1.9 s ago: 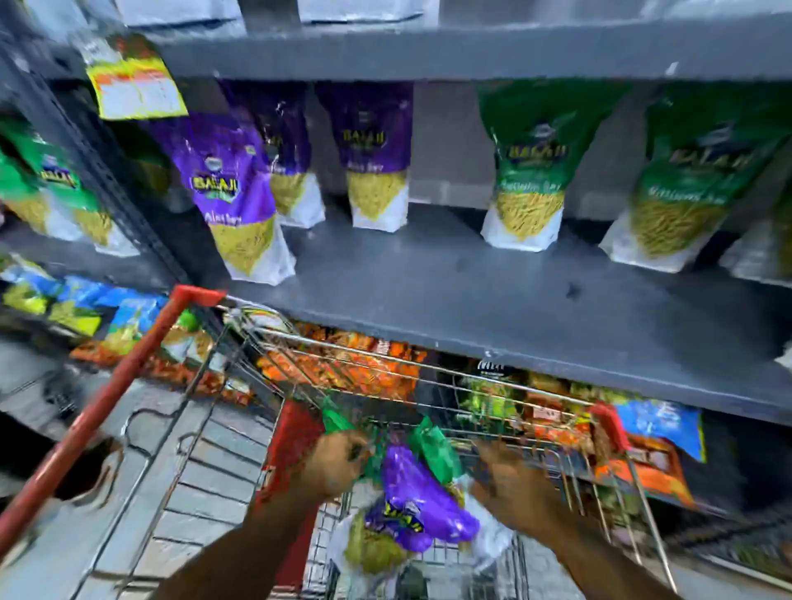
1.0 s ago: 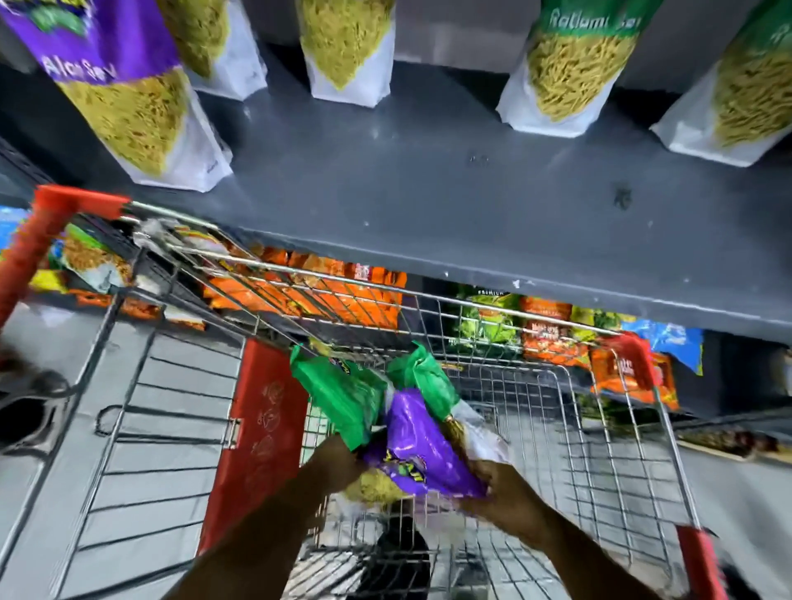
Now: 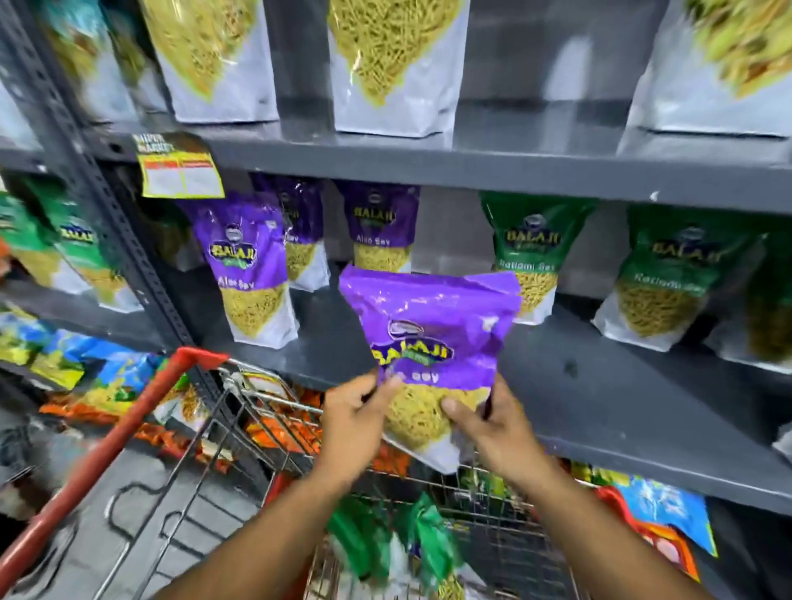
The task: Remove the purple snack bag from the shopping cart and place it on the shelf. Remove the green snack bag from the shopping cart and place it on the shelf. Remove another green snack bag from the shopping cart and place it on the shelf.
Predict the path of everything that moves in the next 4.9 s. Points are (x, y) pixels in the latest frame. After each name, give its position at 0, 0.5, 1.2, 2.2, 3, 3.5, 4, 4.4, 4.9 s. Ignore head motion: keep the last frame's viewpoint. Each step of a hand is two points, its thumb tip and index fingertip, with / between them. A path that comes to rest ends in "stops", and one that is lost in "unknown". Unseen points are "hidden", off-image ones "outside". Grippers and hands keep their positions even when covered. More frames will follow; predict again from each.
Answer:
purple Aloo Sev snack bag: (423, 361) (352, 301) (351, 293) stops
green Ratlami Sev snack bag: (363, 542) (363, 542) (363, 542) (431, 488) (521, 321) stops
green Ratlami Sev snack bag: (436, 553) (436, 553) (436, 553) (436, 553) (436, 553) (436, 553) (436, 553) (444, 594) (462, 553)
left hand: (401, 377)/(394, 411) (338, 320)/(340, 330) (308, 566)/(306, 580) (403, 458)/(372, 486) (487, 276)/(495, 282) (392, 543)/(395, 525) (424, 590)/(422, 588) (408, 567)/(424, 577) (439, 538)/(443, 536)
right hand: (443, 405)/(451, 374) (369, 324)/(374, 307) (410, 587)/(415, 550) (481, 472)/(470, 486) (582, 299)/(560, 301) (482, 598)/(502, 574) outside/(488, 584) outside/(482, 595) outside/(519, 581)

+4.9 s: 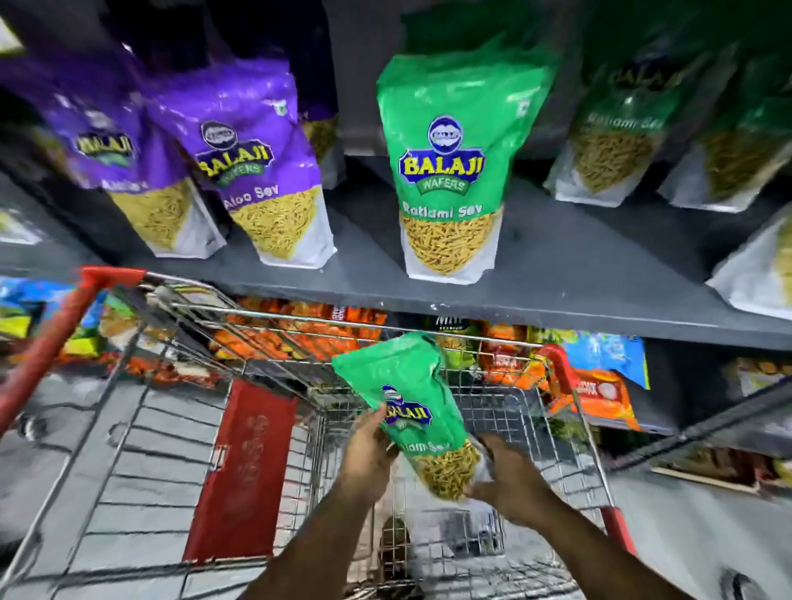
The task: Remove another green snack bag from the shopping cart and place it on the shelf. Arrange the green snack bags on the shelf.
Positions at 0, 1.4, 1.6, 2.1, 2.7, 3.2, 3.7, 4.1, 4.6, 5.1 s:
green Ratlami Sev snack bag: (450, 169) (450, 169) (450, 169) (450, 169) (450, 169) (450, 169) (450, 169) (479, 175) (475, 163) (465, 155)
green Ratlami Sev snack bag: (418, 418) (664, 192) (668, 188) (674, 191) (683, 188) (684, 181) (677, 175) stops
left hand: (389, 409)/(395, 406) (608, 301)/(582, 252) (615, 287)/(575, 251) (618, 295)/(579, 260) (617, 292)/(590, 261) (624, 295)/(587, 251) (463, 288)/(382, 225) (491, 280)/(448, 228) (488, 280)/(456, 230) (485, 278)/(449, 231)
right hand: (457, 494)/(465, 431) (655, 278)/(692, 228) (670, 263)/(687, 219) outside (785, 45)/(761, 30) (737, 74)/(740, 30) (540, 85)/(541, 60) (569, 66)/(577, 65) (464, 47)/(462, 39) (529, 58)/(550, 51)

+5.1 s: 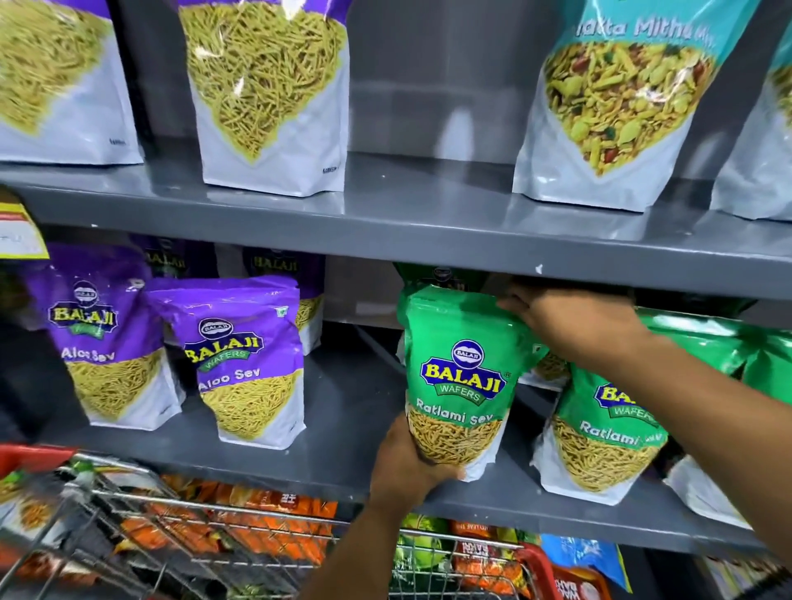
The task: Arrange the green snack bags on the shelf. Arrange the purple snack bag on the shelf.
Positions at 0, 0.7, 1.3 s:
green Ratlami Sev snack bag: (460, 384) (337, 345) (337, 345)
left hand: (467, 476)/(429, 418) (279, 449)/(227, 392) (274, 443)/(233, 392)
right hand: (505, 303)/(519, 297) (261, 291)/(271, 285) (175, 282)/(211, 277)

